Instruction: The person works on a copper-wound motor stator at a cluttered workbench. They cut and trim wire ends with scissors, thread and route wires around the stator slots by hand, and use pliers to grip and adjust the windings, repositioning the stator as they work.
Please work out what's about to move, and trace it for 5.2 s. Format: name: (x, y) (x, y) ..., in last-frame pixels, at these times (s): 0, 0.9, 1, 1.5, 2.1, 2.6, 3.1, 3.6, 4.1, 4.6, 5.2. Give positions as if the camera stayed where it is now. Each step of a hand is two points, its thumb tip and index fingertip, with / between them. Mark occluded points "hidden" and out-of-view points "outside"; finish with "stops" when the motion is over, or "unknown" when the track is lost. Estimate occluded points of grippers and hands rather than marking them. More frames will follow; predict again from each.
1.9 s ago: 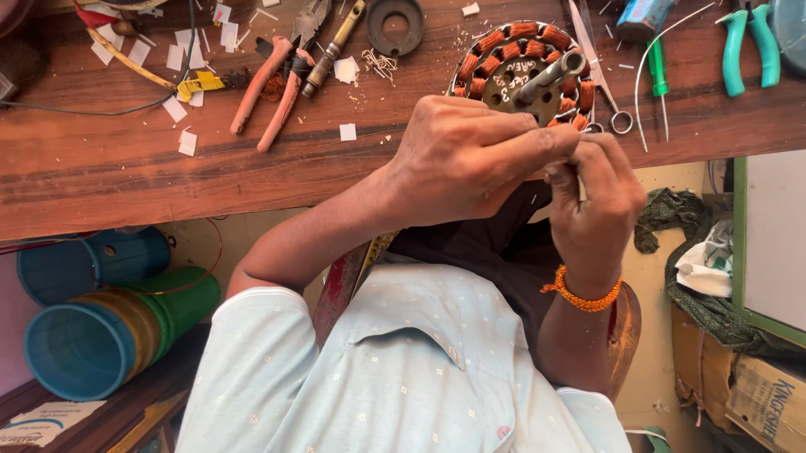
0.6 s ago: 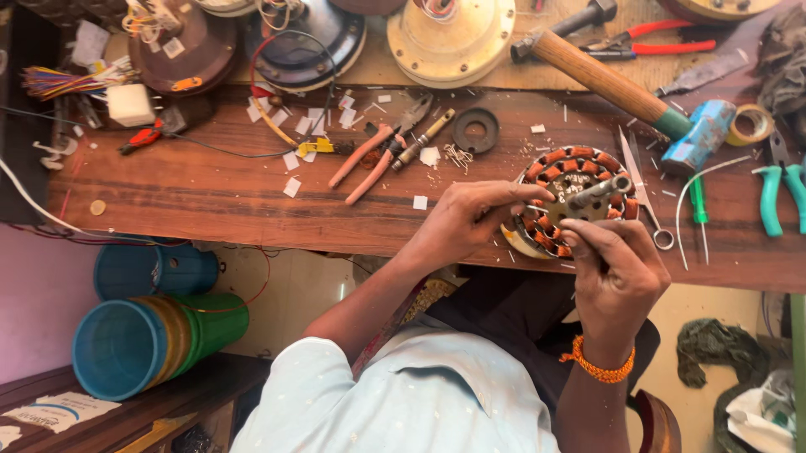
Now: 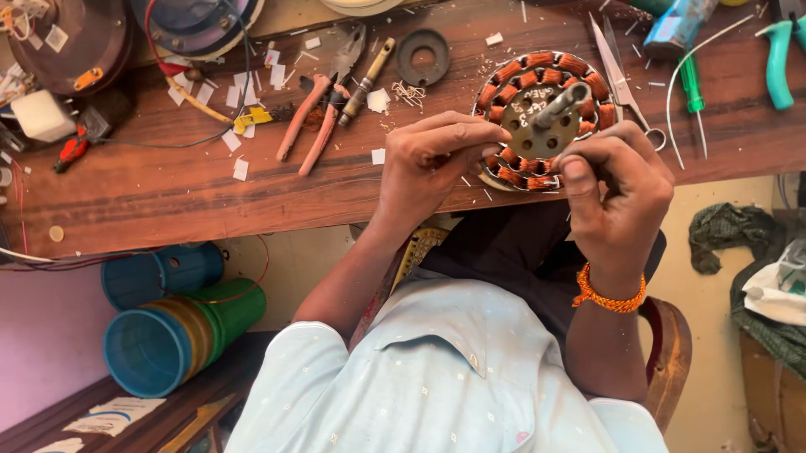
left hand: (487, 146)/(501, 131) (506, 157)/(517, 139) (507, 157)/(518, 140) (509, 155)/(520, 137) (509, 156)/(520, 137) (517, 161)/(518, 142) (511, 153)/(508, 137) (521, 165)/(520, 150) (523, 163)/(524, 145) (524, 164)/(528, 148) (513, 172)/(513, 129)
right hand: (567, 151)/(568, 159) (551, 156)/(554, 158) (551, 157)/(555, 157) (548, 153)/(555, 150) (540, 160)/(559, 142) (540, 157)/(554, 151) (535, 161)/(546, 150) (540, 158)/(551, 153) (538, 159)/(551, 151) (535, 163)/(550, 149) (548, 162)/(559, 151)

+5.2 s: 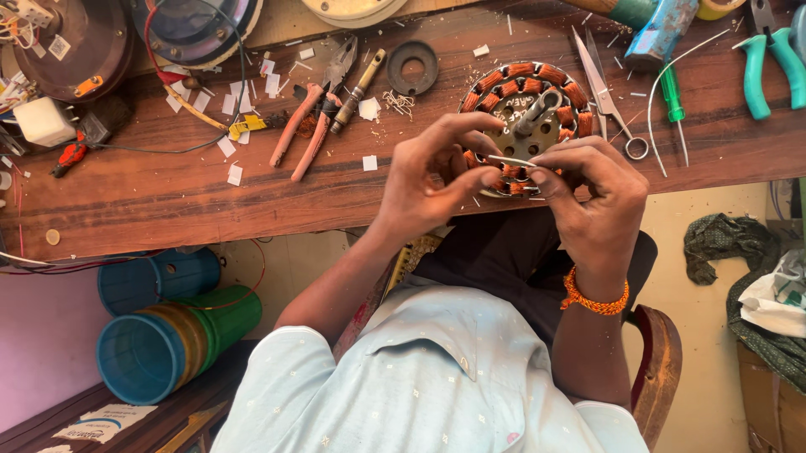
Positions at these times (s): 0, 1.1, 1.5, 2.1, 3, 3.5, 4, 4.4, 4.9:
left hand: (495, 178)/(494, 136) (573, 171)/(570, 155) (430, 92)/(436, 84) (476, 99)/(483, 62) (462, 185)/(469, 161) (467, 183)/(493, 172) (465, 210)/(437, 139) (427, 175)/(414, 149) (518, 197)/(526, 182)
right hand: (531, 168)/(541, 158) (571, 168)/(578, 165) (777, 177)/(731, 186) (691, 170)/(662, 182) (631, 192)/(608, 202) (621, 197)/(599, 204) (568, 223)/(581, 185) (536, 143)/(558, 140) (575, 154)/(606, 110)

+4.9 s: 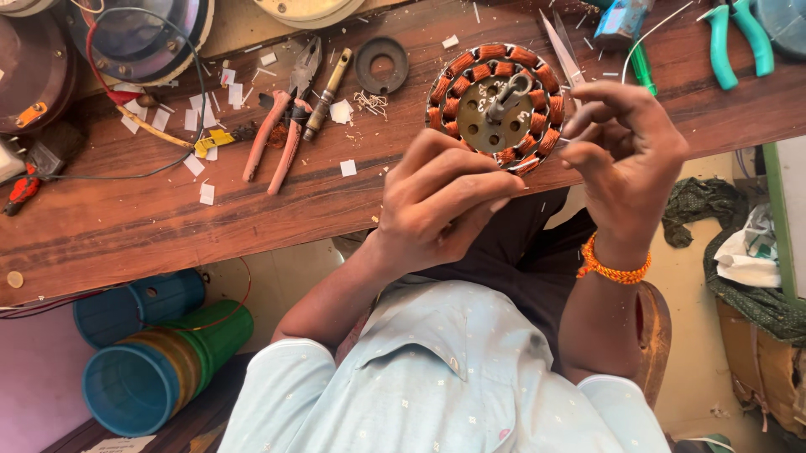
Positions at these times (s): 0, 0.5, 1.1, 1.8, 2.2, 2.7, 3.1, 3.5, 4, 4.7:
left hand: (506, 192)/(514, 177) (487, 205)/(491, 195) (544, 168)/(547, 139) (546, 149)/(551, 132) (541, 152)/(545, 135) (523, 158)/(552, 135) (537, 155)/(558, 130) (547, 153)/(564, 126) (547, 157)/(567, 129) (544, 160)/(563, 131)
right hand: (558, 143)/(584, 95) (530, 131)/(547, 132) (590, 127)/(590, 134) (586, 124)/(586, 134) (588, 129)/(587, 139) (573, 176)/(587, 163) (573, 149)/(585, 134) (574, 138)/(586, 131) (592, 133)/(582, 143) (586, 137)/(582, 144)

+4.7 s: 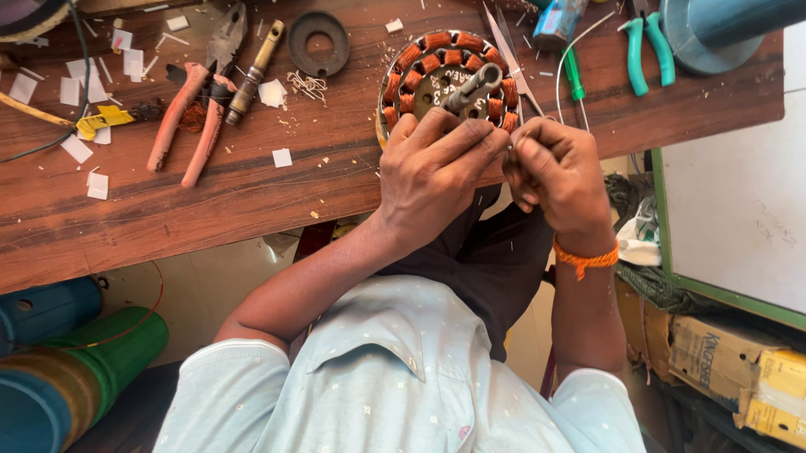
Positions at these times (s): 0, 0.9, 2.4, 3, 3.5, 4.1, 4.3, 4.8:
right hand: (522, 135)/(517, 141) (557, 124)/(566, 115) (529, 144)/(553, 118) (538, 126)/(509, 148) (503, 141)/(510, 149) (549, 131)/(516, 151) (536, 123)/(540, 124) (508, 145)/(508, 152)

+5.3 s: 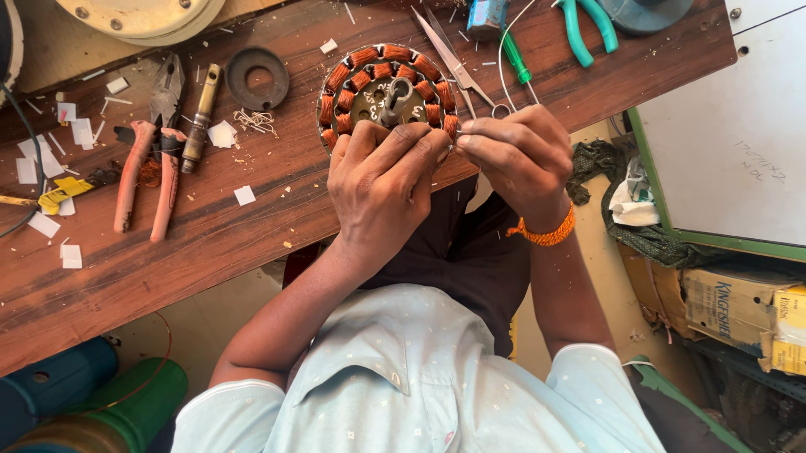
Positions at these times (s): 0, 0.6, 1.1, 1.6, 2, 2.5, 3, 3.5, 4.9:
copper-wound motor stator: (388, 109) (388, 110) (389, 109) (386, 111) (385, 110) (351, 116) (349, 114) (382, 104) (403, 88)
left hand: (428, 156)/(447, 131) (430, 154)/(446, 133) (434, 152)/(445, 131) (431, 156)/(441, 138) (427, 157)/(442, 136) (397, 154)/(411, 144) (394, 153)/(408, 141) (426, 160)/(435, 130) unknown
right hand: (455, 145)/(465, 137) (496, 124)/(522, 116) (455, 139)/(465, 136) (480, 143)/(487, 122) (450, 152)/(461, 145) (435, 144)/(425, 148) (446, 150)/(439, 148) (546, 165)/(543, 163) (458, 144)/(456, 144)

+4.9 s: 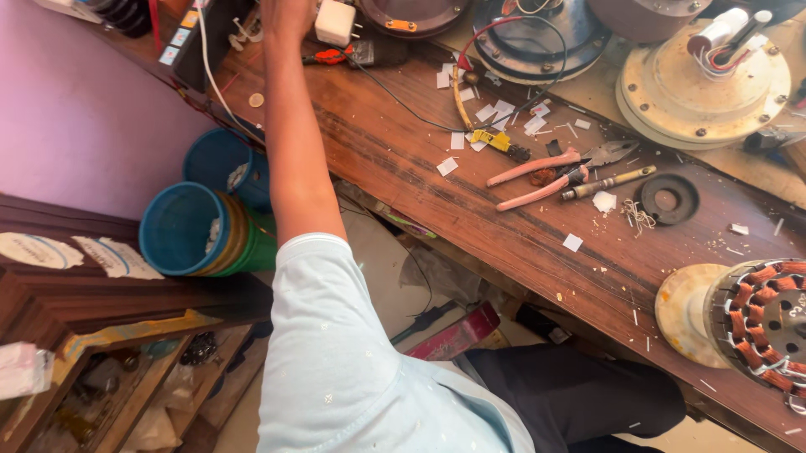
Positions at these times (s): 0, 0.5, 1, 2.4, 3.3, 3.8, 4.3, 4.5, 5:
large bundle of coloured wires with white sleeves: hidden outside hidden (662, 362) hidden hidden hidden hidden hidden
small set of red, yellow and blue lead wires: hidden hidden hidden hidden (534, 367) (534, 375) (566, 425) (599, 423) (599, 396)
right hand: (789, 414)/(773, 408) (799, 392)/(778, 381) outside/(795, 413) (758, 330)/(687, 309) (564, 410)/(545, 379) (575, 421)/(592, 429) (584, 437)/(607, 447) (622, 442)/(640, 444) (683, 444)/(692, 449)

